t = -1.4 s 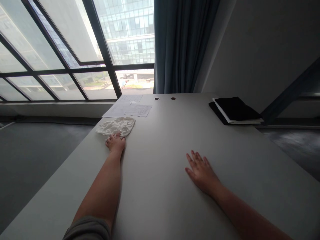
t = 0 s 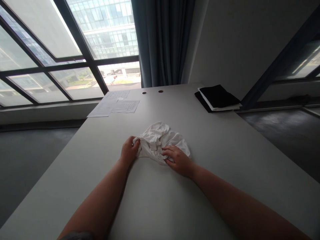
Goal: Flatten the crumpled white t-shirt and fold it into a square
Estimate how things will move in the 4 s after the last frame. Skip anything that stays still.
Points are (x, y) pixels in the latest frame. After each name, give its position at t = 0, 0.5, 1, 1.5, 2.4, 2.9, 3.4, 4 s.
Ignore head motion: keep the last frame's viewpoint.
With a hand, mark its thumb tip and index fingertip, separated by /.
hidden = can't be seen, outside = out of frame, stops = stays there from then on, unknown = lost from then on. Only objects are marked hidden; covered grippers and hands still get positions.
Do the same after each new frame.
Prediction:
white t-shirt: (161, 141) (156, 140) (152, 149) (159, 169) (167, 183) (170, 186) (166, 176) (160, 167)
left hand: (138, 140)/(138, 141) (124, 135)/(124, 137) (144, 143)/(141, 134) (152, 152)/(154, 151) (155, 156)/(154, 151) (152, 146)/(152, 149) (155, 154)/(150, 146) (141, 151)/(143, 149)
right hand: (166, 160)/(162, 157) (171, 155)/(166, 147) (162, 172)/(161, 169) (170, 154)/(163, 150) (183, 142)/(183, 142) (170, 155)/(169, 136) (186, 136)/(187, 134) (212, 129)/(215, 127)

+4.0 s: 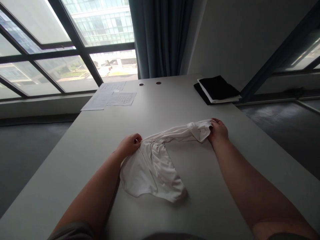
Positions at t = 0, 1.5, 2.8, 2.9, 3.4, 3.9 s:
white t-shirt: (158, 160) (170, 133) (173, 130) (173, 132) stops
left hand: (139, 144)/(141, 142) (138, 137)/(140, 137) (136, 136)/(135, 137) (136, 136)/(136, 136) (147, 152)/(146, 141) (142, 139)/(141, 140)
right hand: (210, 122)/(213, 120) (177, 133)/(177, 133) (171, 137)/(170, 138) (172, 136)/(172, 138) (177, 131)/(175, 134) unknown

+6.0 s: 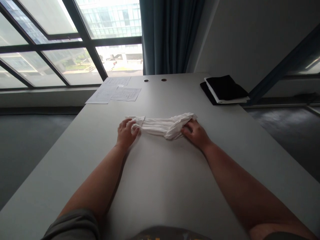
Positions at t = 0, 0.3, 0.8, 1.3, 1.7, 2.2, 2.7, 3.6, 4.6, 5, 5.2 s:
white t-shirt: (161, 127) (161, 126) (157, 129) (160, 139) (161, 140) (166, 138) (162, 140) (164, 147) stops
left hand: (138, 129)/(135, 123) (149, 138)/(151, 131) (145, 135)/(146, 127) (146, 135)/(144, 127) (147, 140)/(149, 132) (146, 138)/(146, 140) (146, 142)/(143, 144) (153, 145)/(152, 146) (142, 131)/(140, 132) (148, 136)/(143, 139) (148, 136)/(146, 140)
right hand: (181, 130)/(181, 125) (180, 135)/(177, 129) (180, 130)/(179, 133) (173, 146)/(171, 147) (164, 137)/(156, 133) (183, 133)/(179, 134) (185, 131)/(182, 135) (173, 137)/(172, 141) (181, 125)/(182, 125) (180, 125)/(180, 124) (174, 133)/(172, 132)

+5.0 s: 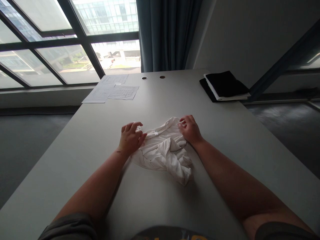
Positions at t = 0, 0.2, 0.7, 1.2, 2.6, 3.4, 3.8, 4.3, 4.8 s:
white t-shirt: (162, 147) (162, 147) (160, 146) (163, 143) (159, 139) (160, 141) (161, 143) (165, 149) (166, 152)
left hand: (146, 135)/(141, 138) (146, 136)/(144, 140) (140, 132)/(139, 128) (143, 134)/(142, 129) (128, 127)/(126, 122) (139, 134)/(139, 126) (151, 142)/(154, 133) (157, 160)/(163, 148) (154, 142)/(154, 136)
right hand: (179, 124)/(179, 122) (172, 132)/(171, 131) (172, 133)/(171, 130) (182, 122)/(183, 127) (206, 115)/(208, 113) (198, 131)/(200, 133) (169, 123)/(167, 124) (173, 120)/(173, 120) (168, 124)/(167, 120)

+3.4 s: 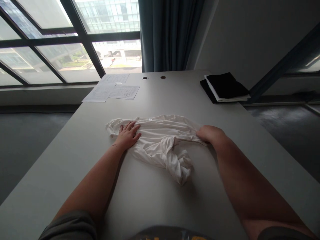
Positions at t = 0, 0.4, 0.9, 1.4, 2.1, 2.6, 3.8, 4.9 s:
white t-shirt: (160, 141) (162, 144) (165, 150) (166, 152) (170, 151) (169, 152) (165, 152) (165, 133)
left hand: (139, 134)/(140, 126) (151, 142)/(154, 133) (157, 160)/(163, 149) (155, 142)/(155, 137) (154, 158)/(158, 151) (133, 143)/(134, 137) (138, 143)/(139, 135) (141, 118)/(141, 112)
right hand: (198, 132)/(200, 134) (170, 124)/(168, 124) (173, 121)/(173, 121) (168, 125)/(168, 120) (175, 122)/(178, 115) (156, 135)/(152, 132) (158, 135)/(154, 130) (182, 115)/(184, 110)

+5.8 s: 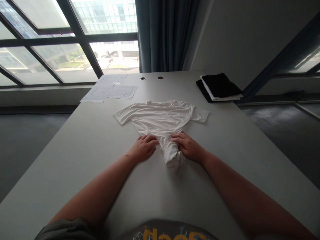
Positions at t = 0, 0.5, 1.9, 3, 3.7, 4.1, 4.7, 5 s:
white t-shirt: (162, 124) (161, 130) (162, 128) (160, 136) (158, 142) stops
left hand: (154, 149)/(159, 145) (137, 146)/(140, 147) (141, 142)/(144, 141) (143, 153)/(143, 155) (136, 144)/(139, 138) (133, 144)/(134, 135) (137, 133)/(136, 128) (146, 120)/(143, 115)
right hand: (178, 146)/(170, 143) (190, 143)/(190, 143) (182, 145)/(180, 149) (181, 149)/(178, 151) (181, 150)/(180, 151) (190, 144)/(192, 148) (183, 135)/(182, 136) (172, 122)/(172, 115)

